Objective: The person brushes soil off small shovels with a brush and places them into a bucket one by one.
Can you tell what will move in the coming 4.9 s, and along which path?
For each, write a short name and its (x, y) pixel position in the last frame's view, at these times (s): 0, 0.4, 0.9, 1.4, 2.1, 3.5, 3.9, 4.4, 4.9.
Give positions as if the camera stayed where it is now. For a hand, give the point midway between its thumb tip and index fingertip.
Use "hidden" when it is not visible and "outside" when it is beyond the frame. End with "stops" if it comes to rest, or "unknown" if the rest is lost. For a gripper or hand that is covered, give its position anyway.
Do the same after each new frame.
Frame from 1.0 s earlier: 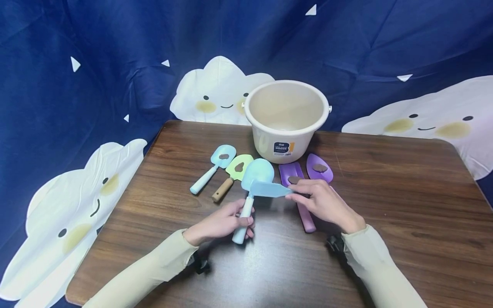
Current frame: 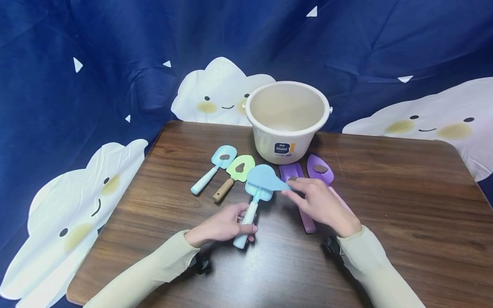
light blue brush: (276, 184) (266, 193) (273, 181) (286, 169) (269, 190) (270, 189) (281, 178) (291, 170) (307, 178)
larger light blue shovel with pale handle: (254, 203) (256, 202) (255, 203) (255, 202) (250, 196) (255, 201) (257, 204) (258, 203) (253, 189)
left hand: (261, 226) (260, 228) (257, 225) (258, 225) (260, 217) (259, 225) (260, 229) (259, 228) (256, 215)
right hand: (289, 190) (281, 197) (286, 187) (295, 177) (284, 195) (287, 194) (294, 186) (303, 181) (320, 188)

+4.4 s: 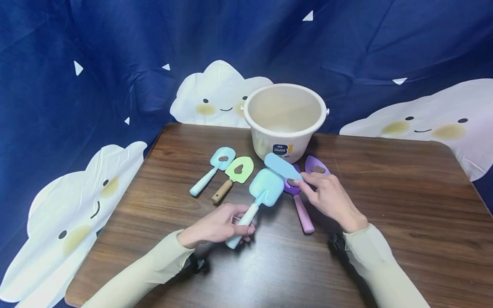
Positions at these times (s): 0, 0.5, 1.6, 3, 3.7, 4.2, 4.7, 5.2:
light blue brush: (289, 170) (305, 179) (347, 179) (365, 185) (363, 184) (360, 182) stops
larger light blue shovel with pale handle: (257, 204) (252, 190) (254, 143) (259, 133) (293, 119) stops
left hand: (258, 229) (255, 215) (261, 157) (263, 140) (251, 152) (232, 180) (233, 191) (234, 190)
right hand: (301, 181) (318, 188) (360, 187) (378, 193) (376, 192) (372, 190) stops

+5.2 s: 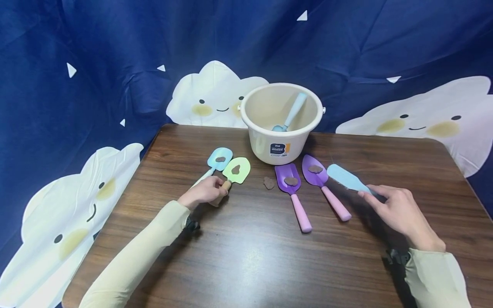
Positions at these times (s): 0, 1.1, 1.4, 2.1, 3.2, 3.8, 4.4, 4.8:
light blue brush: (354, 182) (317, 174) (294, 176) (258, 190) (255, 189) (254, 185) (256, 183) (258, 178)
green shovel with wooden handle: (230, 179) (236, 185) (240, 188) (242, 192) (240, 197) (239, 197) (238, 200) (238, 202)
brown soil clump: (236, 169) (238, 174) (242, 174) (246, 175) (244, 176) (244, 173) (247, 170) (249, 167)
left hand: (231, 190) (244, 201) (248, 205) (253, 212) (251, 218) (250, 219) (250, 222) (250, 224)
right hand: (367, 190) (329, 181) (308, 181) (271, 196) (268, 192) (268, 188) (269, 185) (273, 185)

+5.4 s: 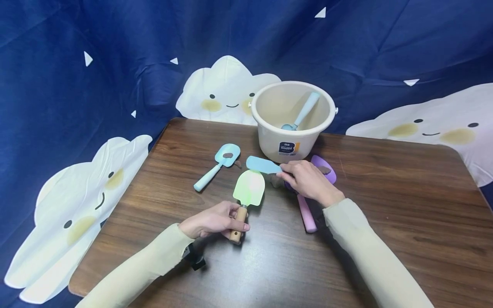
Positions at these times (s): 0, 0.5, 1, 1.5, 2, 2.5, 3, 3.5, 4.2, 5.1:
light blue brush: (270, 168) (270, 170) (265, 190) (267, 188) (276, 175) (277, 171) (267, 189) (268, 190) (276, 174) (269, 191)
green shovel with wooden handle: (245, 204) (247, 200) (251, 199) (251, 198) (253, 202) (251, 201) (252, 197) stops
left hand: (253, 225) (255, 222) (261, 219) stops
right hand: (285, 175) (283, 177) (279, 197) (282, 196) (290, 182) (290, 181) (281, 195) (283, 197) (293, 183) (283, 197)

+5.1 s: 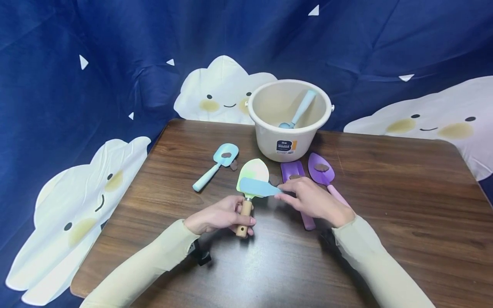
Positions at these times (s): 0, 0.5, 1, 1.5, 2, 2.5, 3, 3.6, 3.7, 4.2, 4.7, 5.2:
light blue brush: (267, 189) (268, 188) (275, 169) (267, 180) (266, 186) (280, 168) (286, 166) (287, 166) (286, 167) (270, 179) (261, 186) (263, 180)
left hand: (259, 218) (260, 219) (259, 221) (259, 219) (260, 221) (258, 221) (256, 212) (255, 208) (255, 207) (254, 209) (260, 213) (260, 215)
right hand: (280, 195) (282, 193) (290, 177) (281, 186) (281, 190) (296, 179) (302, 179) (301, 178) (300, 180) (284, 185) (276, 191) (278, 184)

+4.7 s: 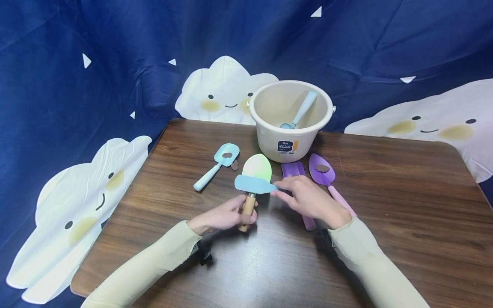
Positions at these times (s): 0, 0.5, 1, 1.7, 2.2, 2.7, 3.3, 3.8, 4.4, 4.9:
light blue brush: (263, 187) (264, 181) (279, 162) (270, 186) (278, 177) (283, 160) (269, 187) (272, 183) (279, 167) (277, 169)
left hand: (261, 213) (261, 215) (261, 220) (258, 214) (257, 218) (258, 221) (261, 219) (262, 221) stops
right hand: (277, 191) (280, 185) (293, 175) (285, 191) (291, 185) (296, 171) (284, 192) (286, 188) (291, 175) (290, 180)

